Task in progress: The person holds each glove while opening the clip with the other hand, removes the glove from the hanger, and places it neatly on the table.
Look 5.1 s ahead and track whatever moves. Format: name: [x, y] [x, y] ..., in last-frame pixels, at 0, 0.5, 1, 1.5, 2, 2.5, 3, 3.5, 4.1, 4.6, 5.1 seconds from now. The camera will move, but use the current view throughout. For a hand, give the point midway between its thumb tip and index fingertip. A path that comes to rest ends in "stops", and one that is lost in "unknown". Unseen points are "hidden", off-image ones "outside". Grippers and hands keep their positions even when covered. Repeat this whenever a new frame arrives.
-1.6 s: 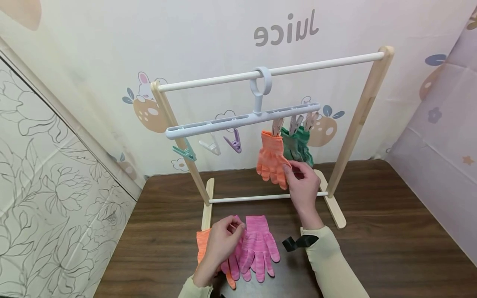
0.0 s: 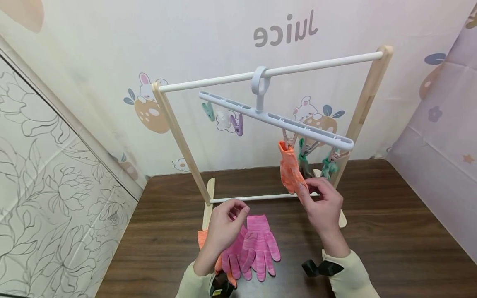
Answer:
orange glove: [291, 169] [285, 170] [281, 172] [275, 174] [274, 182] [279, 177] [280, 166] [274, 147] [272, 146] [275, 148] [273, 194]
left hand: [256, 210] [260, 184] [274, 156] [287, 140] [290, 137] [292, 134] [288, 132] [288, 133] [290, 133] [292, 133] [296, 135]
right hand: [309, 185] [301, 187] [290, 184] [282, 184] [279, 186] [284, 179] [289, 157] [285, 162] [284, 168] [283, 171] [286, 173]

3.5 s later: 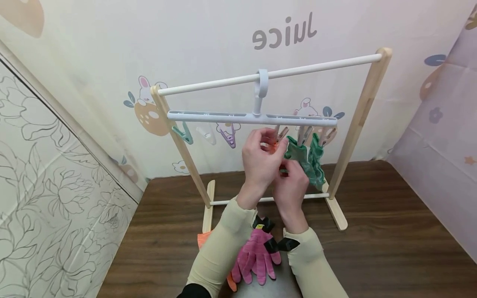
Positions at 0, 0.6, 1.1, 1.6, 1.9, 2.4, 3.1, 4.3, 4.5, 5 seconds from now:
gray clip hanger: [255, 120] [255, 120] [255, 121] [264, 120] stops
orange glove: [274, 149] [271, 149] [274, 151] [272, 198] [272, 197] [275, 196] [278, 200] [290, 239] [292, 247] [293, 250]
right hand: [285, 164] [284, 170] [283, 173] [285, 175] [284, 176] [285, 175] [293, 182] [302, 223] [302, 227] [304, 229]

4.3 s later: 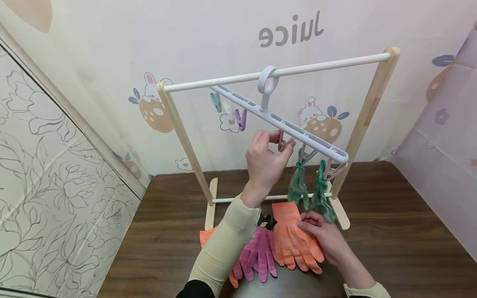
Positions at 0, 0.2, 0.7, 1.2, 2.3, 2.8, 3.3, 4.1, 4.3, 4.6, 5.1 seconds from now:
orange glove: [294, 238] [296, 245] [296, 249] stops
green glove: [298, 185] [298, 185] [298, 185] [298, 185] [298, 185] [298, 185] [296, 184] [295, 191] [295, 190] [292, 203] [295, 201]
left hand: [295, 139] [296, 139] [296, 139] [297, 139] [297, 139] [297, 139] [298, 139] [295, 143] [302, 148] [313, 154] [316, 153]
right hand: [305, 222] [305, 227] [307, 228] [313, 229] [317, 203] [312, 184] [308, 178] [311, 183] stops

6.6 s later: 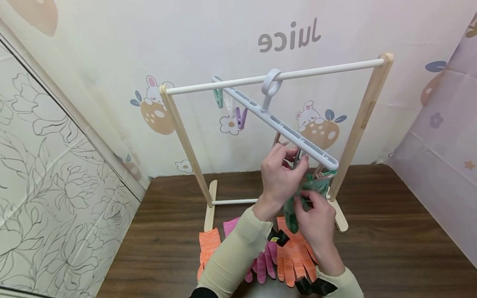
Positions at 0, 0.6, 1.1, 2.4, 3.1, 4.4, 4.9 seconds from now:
green glove: [293, 212] [297, 217] [306, 219] [321, 242] [326, 245] [314, 250] [314, 250]
right hand: [306, 196] [310, 198] [318, 203] [337, 226] [344, 226] [335, 199] [320, 191]

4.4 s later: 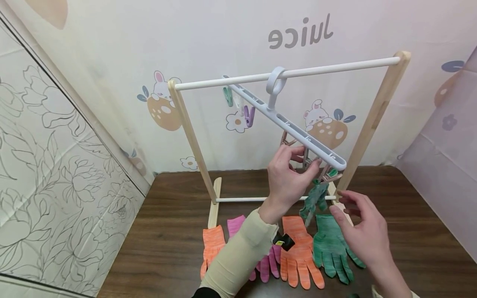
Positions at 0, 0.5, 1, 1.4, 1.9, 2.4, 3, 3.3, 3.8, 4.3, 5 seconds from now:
green glove: [315, 199] [315, 199] [320, 190] [315, 194] [312, 196] [312, 203] [312, 204] [311, 204] [311, 212] [311, 214] [311, 218]
left hand: [321, 155] [322, 156] [323, 156] [320, 155] [317, 158] [329, 174] [338, 175] [337, 175] [336, 175] [335, 174] [332, 173]
right hand: [343, 200] [328, 192] [328, 186] [330, 191] [329, 193] [326, 194] [327, 198] [326, 200] [325, 200] [324, 202] [324, 208]

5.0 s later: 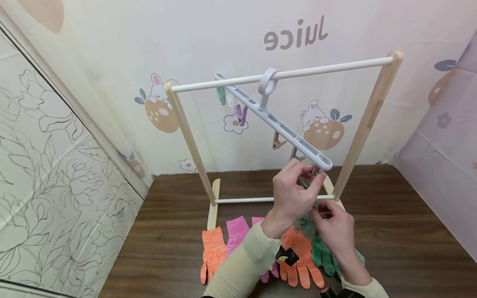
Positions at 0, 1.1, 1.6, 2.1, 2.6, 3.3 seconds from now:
green glove: [309, 218] [332, 224] [358, 228] [367, 236] [365, 245] [364, 246]
right hand: [322, 207] [346, 208] [375, 211] [382, 218] stops

